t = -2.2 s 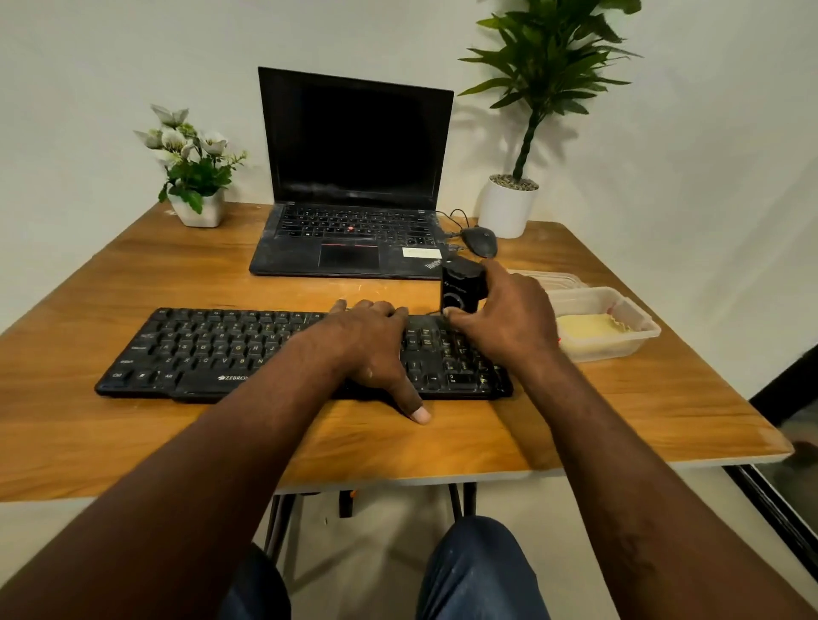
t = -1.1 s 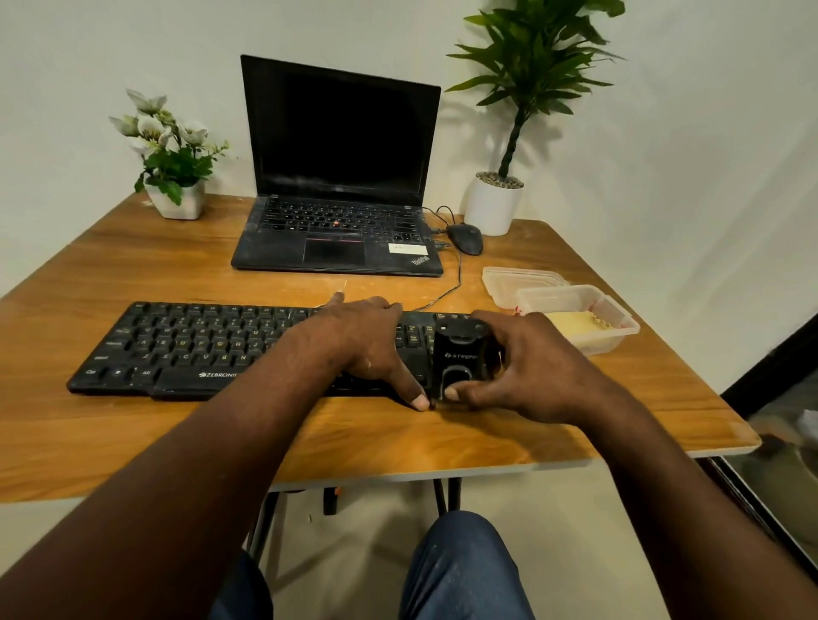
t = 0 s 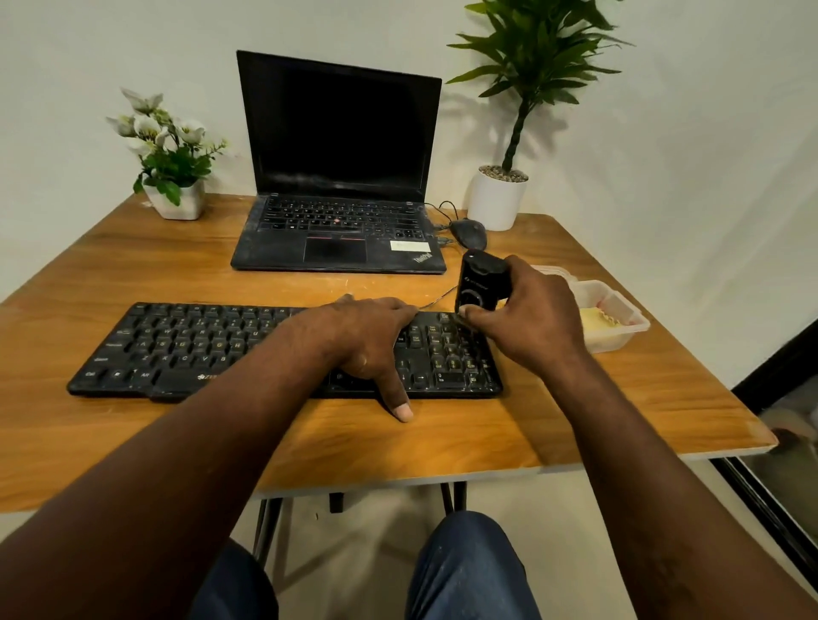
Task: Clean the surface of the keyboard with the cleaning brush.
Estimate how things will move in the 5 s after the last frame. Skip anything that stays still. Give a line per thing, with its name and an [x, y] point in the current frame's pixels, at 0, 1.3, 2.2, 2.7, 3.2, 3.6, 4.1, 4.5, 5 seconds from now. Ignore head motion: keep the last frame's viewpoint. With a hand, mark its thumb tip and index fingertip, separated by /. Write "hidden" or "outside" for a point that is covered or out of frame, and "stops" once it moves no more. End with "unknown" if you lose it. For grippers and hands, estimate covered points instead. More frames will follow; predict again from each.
black cleaning brush: [481, 285] [480, 308] [479, 265] [445, 293] [474, 297] [500, 317] [518, 346] [475, 342] [466, 380]
right hand: [461, 306]/[490, 267] [461, 335]/[483, 286] [457, 286]/[485, 252] [435, 320]/[440, 270] [467, 322]/[471, 282] [485, 348]/[491, 306] [502, 378]/[507, 326] [452, 363]/[477, 317] [446, 400]/[475, 368]

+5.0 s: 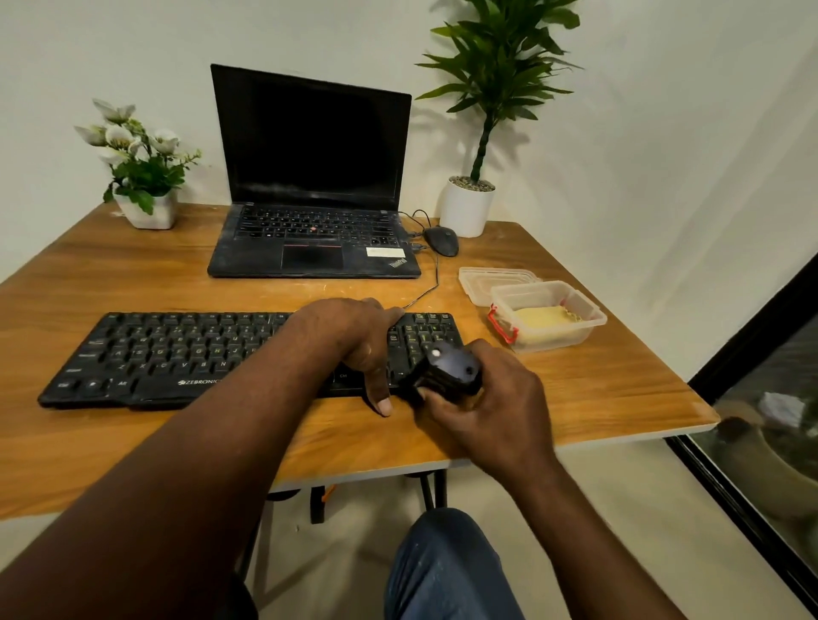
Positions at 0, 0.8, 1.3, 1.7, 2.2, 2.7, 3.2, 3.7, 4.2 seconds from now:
black cleaning brush: [442, 373] [455, 378] [456, 341] [429, 320] [458, 320] [443, 305] [447, 308] [429, 273] [419, 306]
right hand: [424, 392]/[450, 362] [434, 393]/[463, 365] [438, 364]/[461, 323] [433, 337]/[439, 300] [451, 351]/[457, 315] [448, 336]/[443, 300] [444, 341]/[447, 305] [423, 300]/[425, 258] [419, 335]/[415, 297]

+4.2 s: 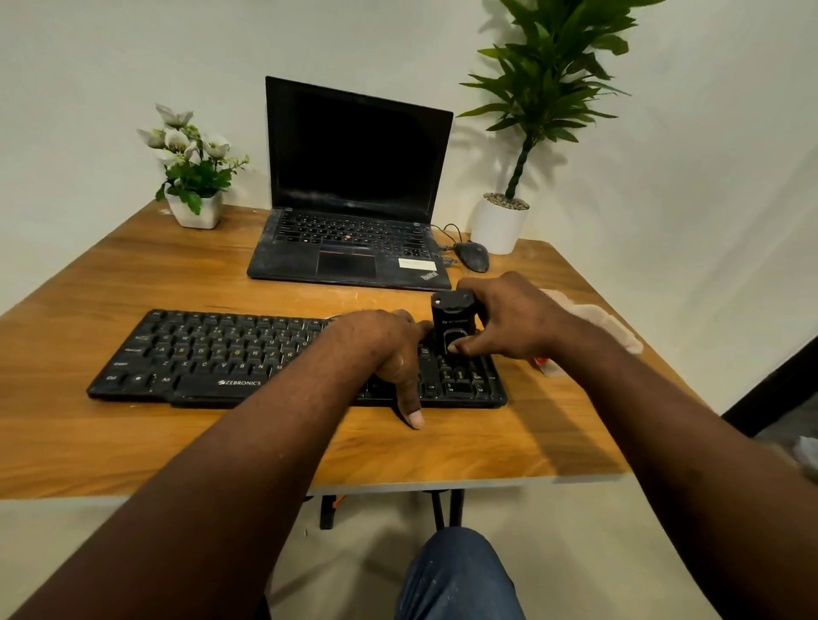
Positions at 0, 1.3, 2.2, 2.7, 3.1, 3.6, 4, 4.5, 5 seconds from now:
black cleaning brush: [454, 321] [486, 308] [462, 354] [485, 362] [520, 348] [536, 364] [453, 347] [462, 336] [499, 338]
right hand: [452, 350]/[451, 312] [481, 338]/[482, 301] [446, 379]/[463, 340] [472, 395]/[483, 353] [507, 377]/[519, 342] [531, 386]/[531, 350] [451, 368]/[453, 329] [460, 356]/[463, 317] [488, 364]/[494, 329]

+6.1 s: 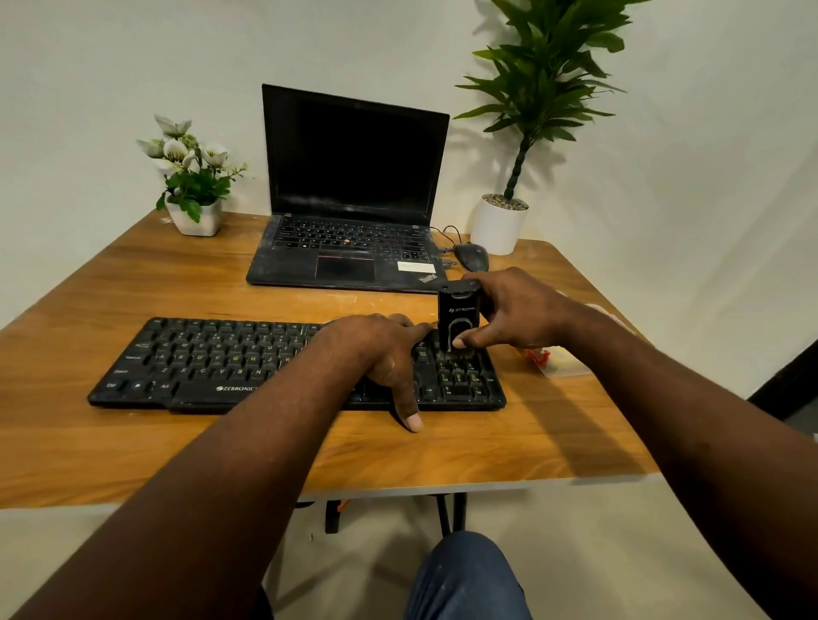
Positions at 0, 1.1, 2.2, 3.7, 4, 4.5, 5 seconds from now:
black cleaning brush: [458, 314] [459, 310] [486, 320] [468, 304] [435, 300] [481, 283] [509, 374]
left hand: [415, 424]/[428, 322] [413, 424]/[425, 323] [415, 424]/[429, 321] [419, 427]/[420, 299] [425, 424]/[417, 297] [421, 422]/[419, 297] [429, 416]/[426, 297]
right hand: [458, 343]/[453, 304] [455, 338]/[451, 298] [475, 347]/[487, 311] [459, 330]/[465, 288] [431, 316]/[436, 277] [461, 302]/[482, 267] [483, 389]/[515, 356]

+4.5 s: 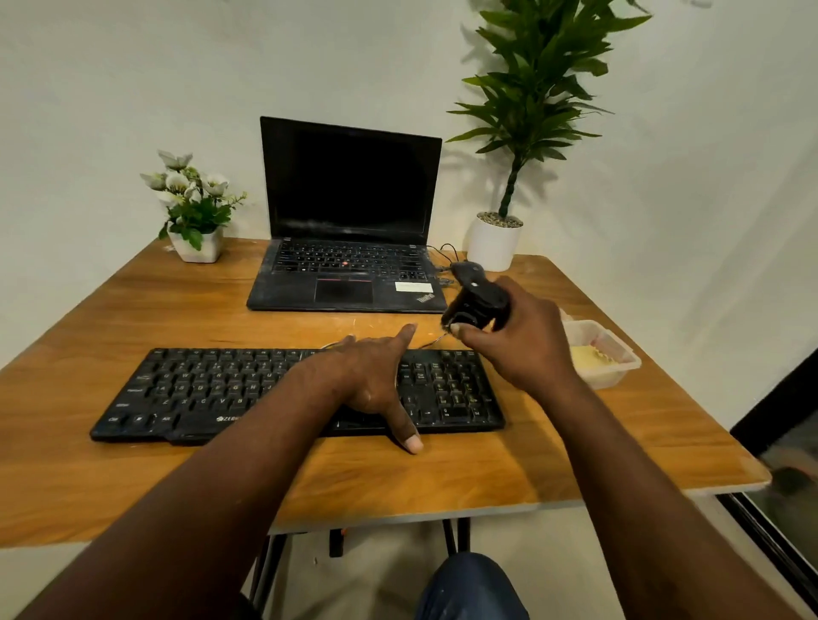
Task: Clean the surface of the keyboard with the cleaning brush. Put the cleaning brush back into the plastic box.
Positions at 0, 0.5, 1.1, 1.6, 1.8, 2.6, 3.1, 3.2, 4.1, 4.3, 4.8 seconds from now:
black cleaning brush: [474, 306] [502, 396] [486, 397] [480, 401] [479, 404] [478, 404] [476, 402] [479, 406] [583, 427] [593, 420] [575, 422]
left hand: [419, 447]/[415, 320] [426, 440]/[421, 320] [439, 449]/[425, 373] [475, 439]/[444, 391] [470, 442]/[439, 396] [471, 441]/[438, 400] [463, 434]/[437, 389] [462, 436]/[439, 388] [477, 462]/[477, 412] [520, 463]/[521, 420] [589, 384]/[583, 371]
right hand: [455, 325]/[475, 290] [479, 412]/[509, 378] [483, 397]/[503, 365] [464, 414]/[498, 366] [459, 420]/[495, 371] [476, 399]/[495, 368] [468, 427]/[501, 363] [466, 430]/[497, 364] [568, 444]/[595, 410] [582, 437]/[596, 409] [625, 360]/[629, 359]

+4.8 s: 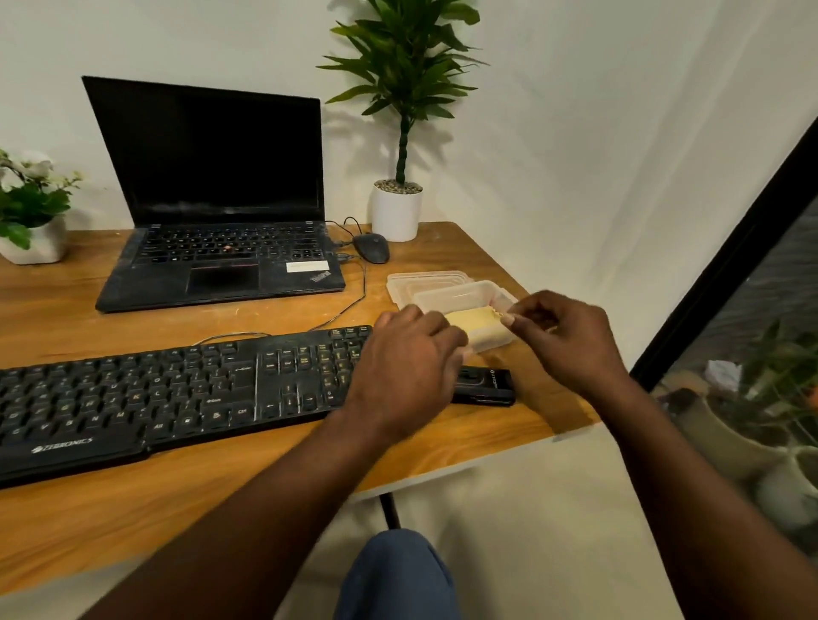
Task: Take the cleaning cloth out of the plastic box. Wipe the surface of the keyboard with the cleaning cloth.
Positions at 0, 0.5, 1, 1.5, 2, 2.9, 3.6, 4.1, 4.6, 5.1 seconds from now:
yellow cleaning cloth: [476, 323] [476, 323] [470, 293] [341, 325] [194, 419] [119, 441] outside outside [12, 353] [118, 350]
left hand: [467, 345]/[465, 333] [444, 317]/[441, 305] [453, 295]/[452, 287] [282, 275]/[280, 269] [137, 443]/[138, 403] [96, 543]/[104, 492] outside outside outside outside
right hand: [506, 316]/[511, 315] [476, 318]/[468, 302] [479, 293]/[480, 284] [369, 287]/[366, 264] [221, 436]/[204, 359] [136, 431]/[136, 404] [14, 327]/[5, 301] [27, 346]/outside [57, 347]/[14, 343] [195, 336]/[129, 341]

